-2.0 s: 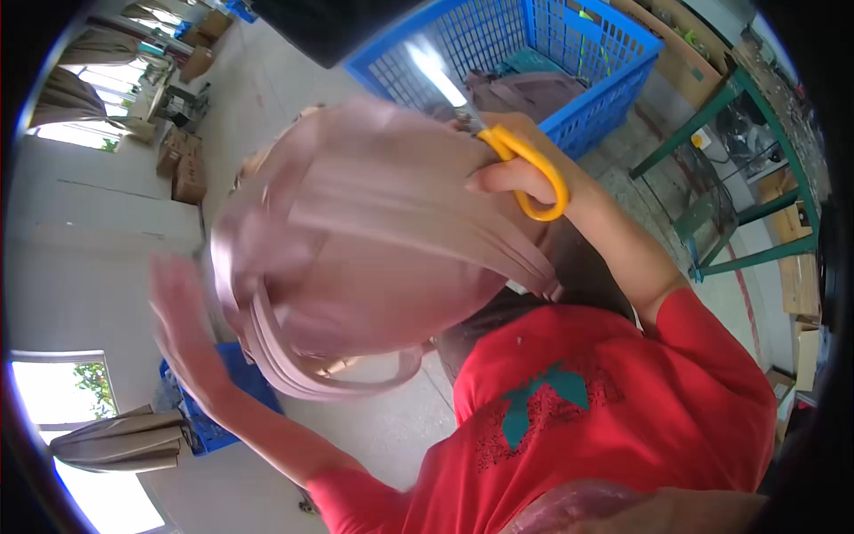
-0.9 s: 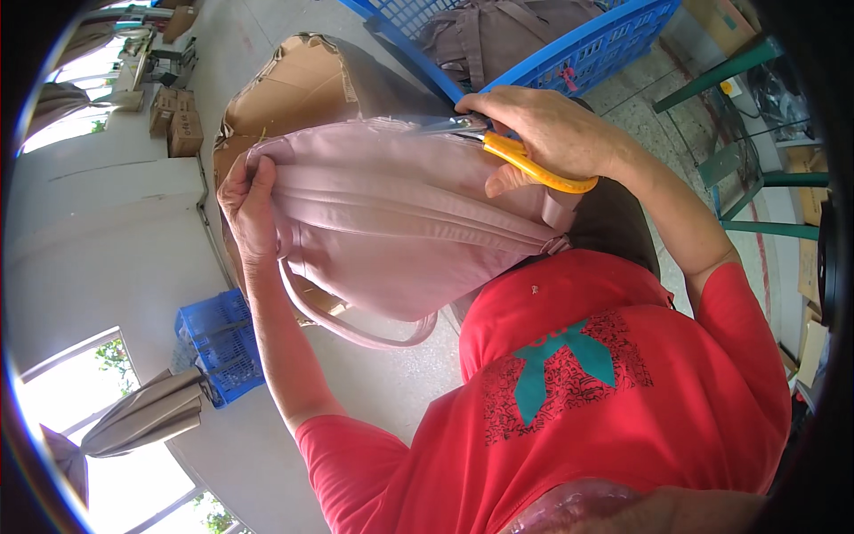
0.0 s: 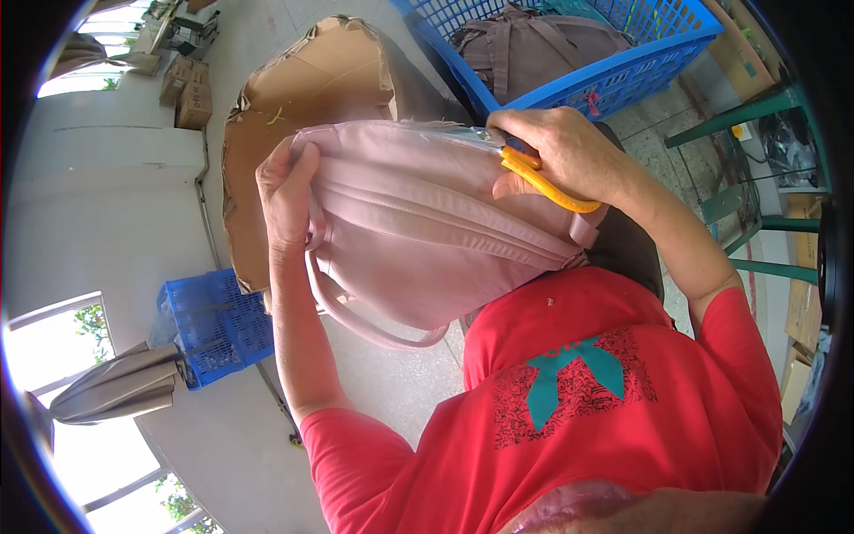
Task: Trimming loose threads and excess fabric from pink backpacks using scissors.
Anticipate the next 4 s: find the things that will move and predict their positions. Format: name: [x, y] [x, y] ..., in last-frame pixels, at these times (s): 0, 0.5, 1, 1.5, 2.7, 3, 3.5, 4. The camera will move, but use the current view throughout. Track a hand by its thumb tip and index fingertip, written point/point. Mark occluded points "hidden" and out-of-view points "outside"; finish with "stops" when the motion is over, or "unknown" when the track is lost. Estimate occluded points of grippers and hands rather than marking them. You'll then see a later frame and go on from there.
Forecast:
yellow-handled scissors: [504, 150] [506, 154] [490, 113] [495, 119] [524, 18] [615, 10] [672, 82] [666, 86]
pink backpack: [427, 220] [428, 214] [437, 219] [438, 222] [452, 172] [448, 139] [480, 178] [517, 176]
left hand: [310, 146]/[322, 135] [323, 142]/[332, 135] [346, 138]/[353, 140] [361, 135]/[358, 136] [265, 175]/[240, 151] [359, 210]/[339, 176] [407, 163]/[418, 100] [486, 164]/[498, 106]
right hand: [495, 196]/[508, 140] [495, 195]/[492, 141] [498, 181]/[475, 78] [487, 171]/[502, 106] [519, 65]/[488, 35] [579, 25]/outside [639, 149]/[623, 27] [658, 153]/[652, 55]

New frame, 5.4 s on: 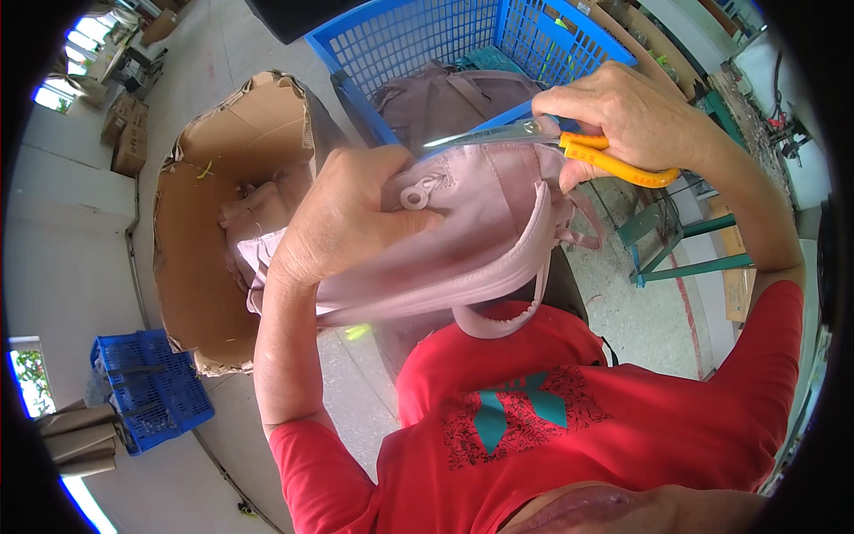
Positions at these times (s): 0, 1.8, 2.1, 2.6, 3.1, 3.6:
yellow-handled scissors: [560, 138] [506, 151] [507, 152] [510, 142] [427, 183] [461, 116]
pink backpack: [434, 234] [414, 239] [413, 241] [403, 246] [404, 254] [403, 201]
left hand: [430, 221]/[412, 195] [320, 249]/[286, 231] [325, 254]/[287, 232] [321, 261]/[288, 246] [346, 257]/[300, 226] [352, 192]/[294, 164]
right hand: [572, 198]/[556, 124] [521, 196]/[507, 134] [532, 210]/[503, 144] [529, 190]/[507, 135] [460, 245]/[410, 171] [468, 154]/[433, 112]

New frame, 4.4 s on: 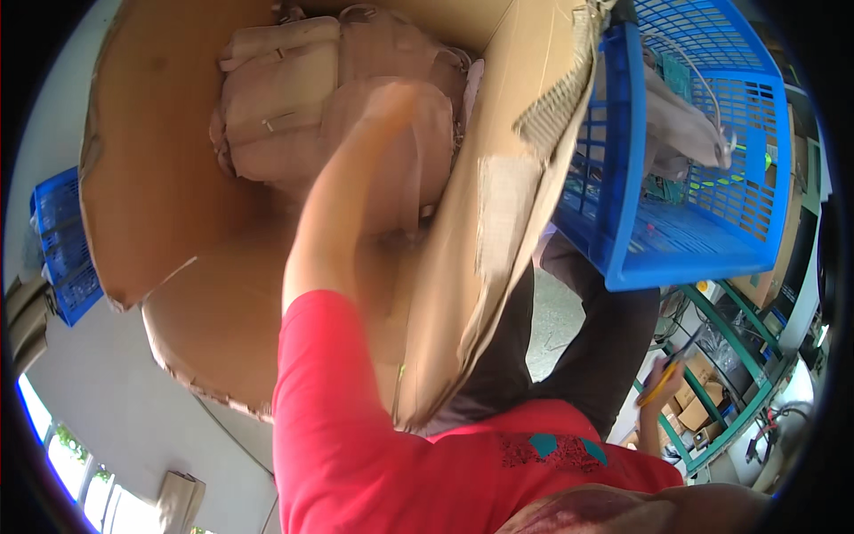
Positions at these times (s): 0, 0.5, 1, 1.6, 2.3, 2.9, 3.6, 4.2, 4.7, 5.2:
yellow-handled scissors: [671, 366] [650, 370] [654, 343] [665, 446] [676, 432] [647, 480] [631, 486] [628, 486] [637, 507] [631, 515]
pink backpack: [394, 154] [343, 220] [277, 413] hidden outside outside outside outside hidden hidden
left hand: [410, 103]/[405, 99] [341, 181]/[336, 179] [122, 396]/[97, 367] unknown
right hand: [665, 360]/[673, 354] [639, 357]/[649, 345] [638, 342]/[663, 320] [632, 455]/[682, 435] [642, 448]/[678, 402] [606, 495]/[662, 470] [589, 502]/[644, 475] [591, 497]/[640, 479] [586, 512]/[657, 500] [582, 524]/[648, 503]

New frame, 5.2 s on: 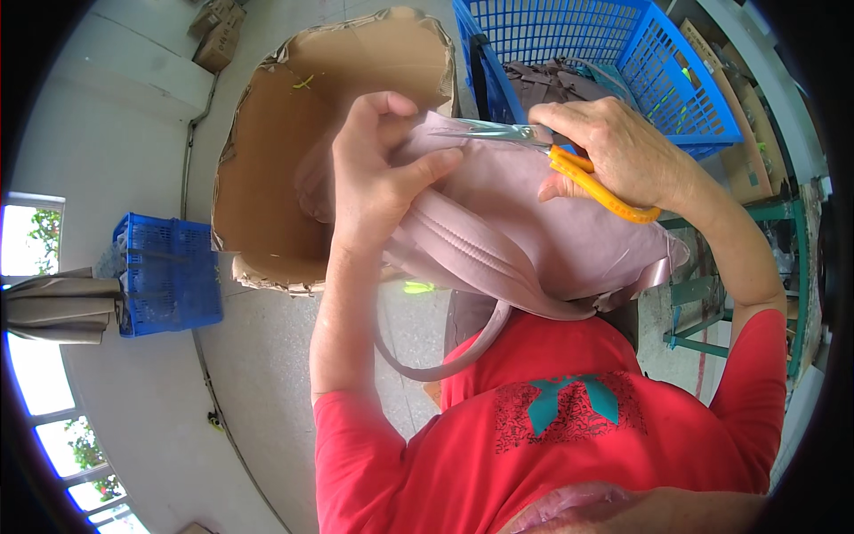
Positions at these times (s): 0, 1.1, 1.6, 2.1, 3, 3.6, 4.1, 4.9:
yellow-handled scissors: [551, 146] [578, 134] [599, 124] [584, 143] [569, 150] [593, 54] [719, 161] [691, 188]
pink backpack: [527, 224] [536, 219] [533, 218] [529, 213] [519, 213] [534, 154] [502, 89] [578, 237]
left hand: [452, 155]/[409, 114] [455, 159]/[410, 96] [441, 160]/[399, 99] [420, 156]/[382, 97] [401, 164]/[365, 112] [351, 154]/[321, 124] [340, 13]/outside [550, 199]/[575, 149]
right hand: [540, 197]/[551, 130] [576, 194]/[581, 122] [592, 195]/[579, 109] [582, 207]/[567, 119] [560, 190]/[559, 133] [573, 93]/[551, 50] [681, 160]/[675, 100] [673, 245]/[681, 165]

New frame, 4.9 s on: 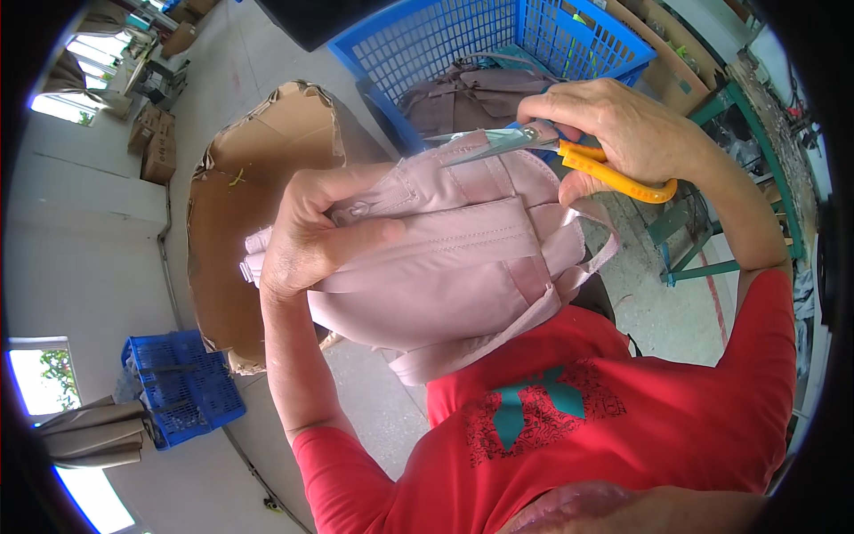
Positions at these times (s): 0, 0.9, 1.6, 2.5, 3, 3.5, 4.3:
yellow-handled scissors: [558, 144] [578, 163] [548, 133] [544, 132] [541, 137] [542, 142] [488, 148]
left hand: [398, 234]/[407, 177] [433, 257]/[434, 192] [439, 235]/[422, 192] [280, 256]/[265, 228] [282, 263]/[264, 237] [286, 264]/[267, 238] [287, 268]/[268, 243]
right hand: [561, 211]/[537, 126] [577, 210]/[569, 149] [541, 188]/[528, 134] [568, 208]/[519, 117] [565, 198]/[533, 121] [551, 189]/[546, 135] [503, 188]/[494, 131]

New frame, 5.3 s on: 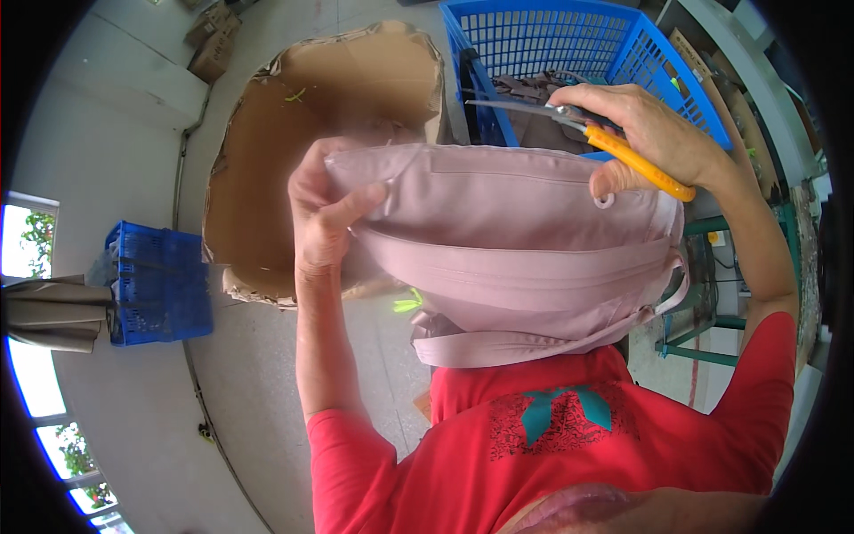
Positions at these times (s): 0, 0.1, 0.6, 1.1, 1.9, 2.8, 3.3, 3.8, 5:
yellow-handled scissors: [587, 128] [576, 134] [541, 141] [552, 162] hidden [680, 226] [582, 30] [618, 155] [620, 188]
pink backpack: [507, 247] [507, 246] [544, 239] [562, 242] hidden [553, 115] stops
pink backpack: hidden hidden hidden [356, 203] [356, 203] [336, 196] [210, 163] [530, 235] [566, 236]
left hand: [386, 189]/[358, 148] [396, 187]/[361, 146] [472, 188]/[424, 128] [506, 194]/[436, 98] [352, 160]/[347, 158] [288, 236]/[285, 233] [84, 298]/[96, 247] [280, 290]/[272, 301] [496, 166]/[496, 164]
right hand: [581, 193]/[561, 106] [573, 201]/[550, 111] [548, 215]/[523, 119] [556, 228]/[539, 149] unknown

